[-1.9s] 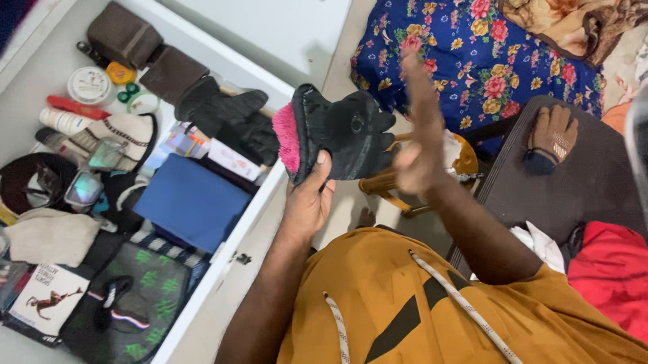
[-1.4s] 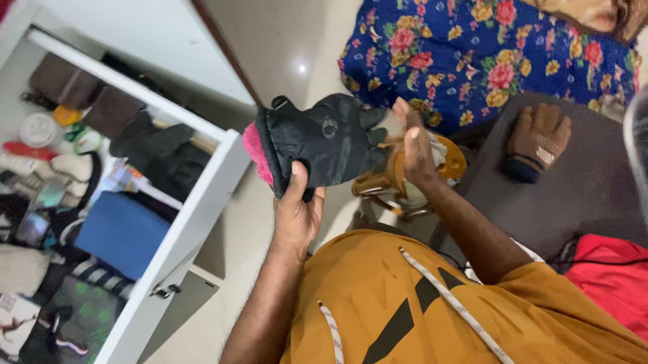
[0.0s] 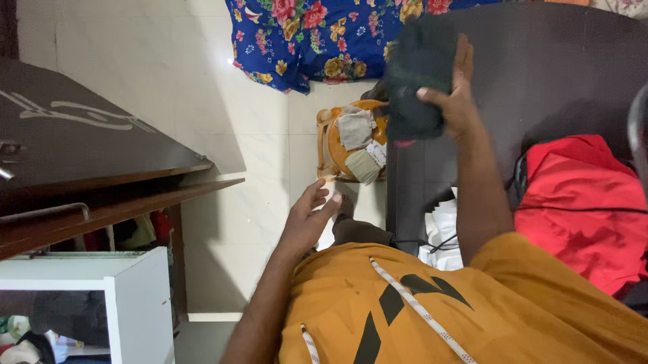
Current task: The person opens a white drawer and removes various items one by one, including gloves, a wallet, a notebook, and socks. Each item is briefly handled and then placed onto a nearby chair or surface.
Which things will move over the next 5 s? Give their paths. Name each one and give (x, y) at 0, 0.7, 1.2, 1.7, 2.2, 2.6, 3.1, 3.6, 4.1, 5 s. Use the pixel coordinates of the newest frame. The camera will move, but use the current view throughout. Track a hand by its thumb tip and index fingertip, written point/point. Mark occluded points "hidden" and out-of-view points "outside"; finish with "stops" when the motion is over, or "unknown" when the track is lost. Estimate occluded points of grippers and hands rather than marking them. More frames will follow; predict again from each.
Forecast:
black glove with pink lining: (420, 81) (444, 66) (434, 54) (410, 79) stops
black glove with green markings: (69, 315) (69, 315) (69, 315) (69, 315) (69, 315) (63, 303) (37, 337) outside outside outside
left hand: (337, 197)/(324, 181) (329, 198)/(317, 184) (318, 201)/(306, 186) (246, 240)/(225, 219) outside outside outside outside outside outside
right hand: (422, 95)/(432, 66) (453, 76)/(478, 53) (417, 70)/(439, 42) (295, 54)/(298, 27) outside (69, 318)/(18, 303) (23, 348)/outside outside outside outside

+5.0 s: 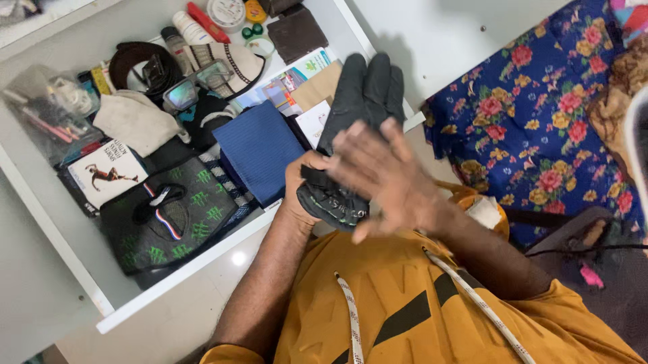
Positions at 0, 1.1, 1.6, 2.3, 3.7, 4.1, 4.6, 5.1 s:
black glove with green markings: (358, 136) (510, 184) (601, 204) (619, 251) hidden (612, 157) stops
small white printed card: (315, 123) (315, 123) (315, 123) (315, 123) (315, 123) (315, 123) (315, 123) (307, 81)
left hand: (323, 154)/(342, 159) (484, 207)/(476, 177) (552, 218)/(543, 192) (538, 221)/(528, 206) (492, 178)/(481, 145) (365, 156)/(356, 120) (295, 143)/(281, 116) (299, 140)/(284, 117)
right hand: (356, 238)/(333, 162) (504, 210)/(514, 180) (577, 227)/(587, 207) (624, 263)/(635, 260) (592, 148)/(619, 141) (470, 81)/(489, 55) (311, 86)/(317, 51) (316, 78)/(309, 56)

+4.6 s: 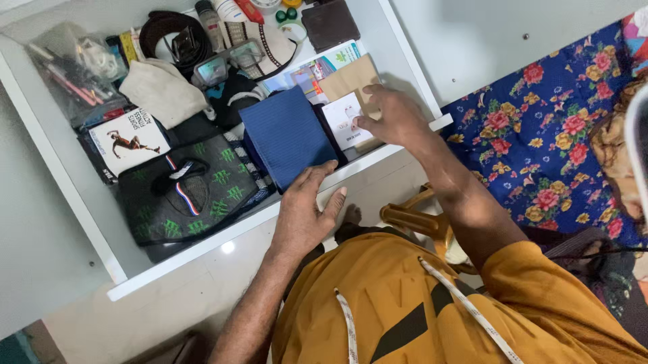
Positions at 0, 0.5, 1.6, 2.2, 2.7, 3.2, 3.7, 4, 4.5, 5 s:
small white printed card: (346, 121) (353, 119) (335, 133) (337, 134) (348, 56) (330, 72) stops
folded beige cloth: (354, 89) (354, 89) (354, 89) (354, 89) (354, 89) (354, 89) (371, 81) (385, 78) (372, 29) (405, 116)
left hand: (343, 188)/(335, 160) (346, 183)/(334, 157) (320, 160)/(309, 148) (321, 150)/(320, 143) (329, 164)/(321, 149) (326, 168)/(317, 152) (339, 162)/(331, 144) (347, 164)/(339, 145) (347, 140)/(344, 104) (347, 146)/(357, 137)
right hand: (357, 124)/(368, 92) (361, 115)/(358, 93) (356, 120)/(346, 111) (368, 124)/(355, 111) (373, 46)/(368, 34) (358, 48)/(353, 35) (365, 123)/(374, 83) (384, 110)/(380, 77) (362, 145)/(350, 102) (373, 174)/(394, 101)

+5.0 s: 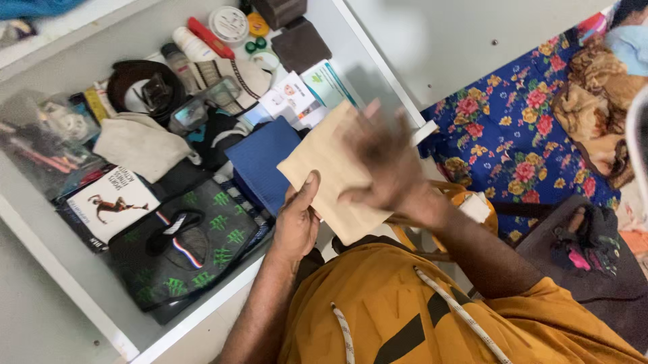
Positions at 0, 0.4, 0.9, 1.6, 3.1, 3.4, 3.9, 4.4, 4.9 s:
folded beige cloth: (336, 172) (434, 174) (573, 181) (646, 210) (537, 292) (550, 282) stops
left hand: (310, 175)/(319, 163) (351, 169)/(363, 158) (416, 150)/(451, 156) (470, 192)/(451, 177) (508, 243)/(495, 224) (499, 243)/(485, 224) (494, 218)/(474, 187) (317, 186)/(303, 165) (288, 185)/(261, 169)
right hand: (339, 200)/(343, 127) (399, 176)/(414, 131) (472, 211)/(483, 204) (573, 220)/(568, 199) (528, 300)/(512, 301) (522, 275)/(540, 276) (507, 198)/(522, 185) (367, 173)/(364, 146) (280, 146)/(288, 115)

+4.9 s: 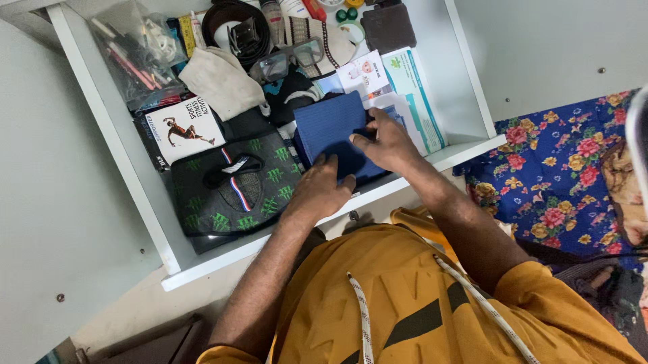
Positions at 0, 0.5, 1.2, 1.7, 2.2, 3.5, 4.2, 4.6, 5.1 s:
folded blue ribbed cloth: (335, 135) (336, 138) (372, 137) (453, 178) (531, 273) (559, 363) (556, 363) outside outside
left hand: (352, 178)/(329, 154) (348, 172)/(330, 157) (350, 143)/(353, 128) (429, 176)/(436, 160) (513, 259)/(515, 245) (538, 332)/(551, 327) (498, 322)/(511, 330) (502, 321)/(517, 323) (513, 307)/(519, 296)
right hand: (353, 140)/(367, 114) (342, 151)/(339, 117) (400, 134)/(430, 82) (522, 199)/(536, 153) (532, 279)/(523, 253) (527, 359)/(529, 360) (503, 345)/(522, 359) (508, 339)/(527, 346) (518, 300)/(534, 295)

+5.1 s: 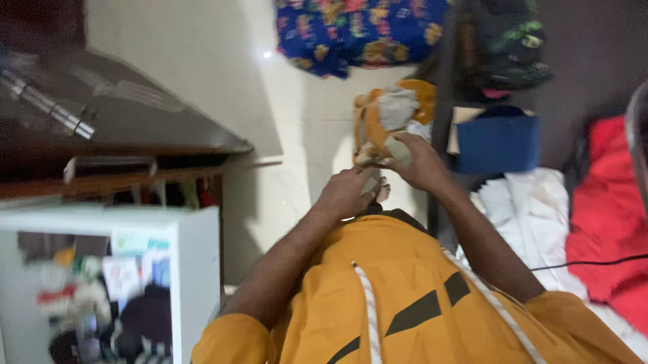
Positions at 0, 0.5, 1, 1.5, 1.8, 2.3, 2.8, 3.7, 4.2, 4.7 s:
dark maroon folded cap: (147, 318) (147, 318) (147, 318) (144, 278) (99, 308) (119, 309) (239, 255) (364, 204) (433, 178) (491, 161)
left hand: (371, 195)/(372, 174) (266, 279)/(253, 245) (103, 354)/(97, 342) (111, 357)/(107, 341) (95, 356)/(70, 354) (105, 338)/(128, 308) (211, 290)/(240, 280) (343, 220)/(348, 202) (391, 178)/(399, 159) (452, 152)/(461, 124)
right hand: (388, 165)/(399, 137) (269, 222)/(268, 194) (106, 310)/(91, 282) (148, 285)/(140, 253) (100, 311)/(94, 293) (103, 297)/(104, 256) (222, 247)/(241, 184) (397, 197)/(389, 164) (460, 177)/(456, 163) (527, 165)/(524, 158)

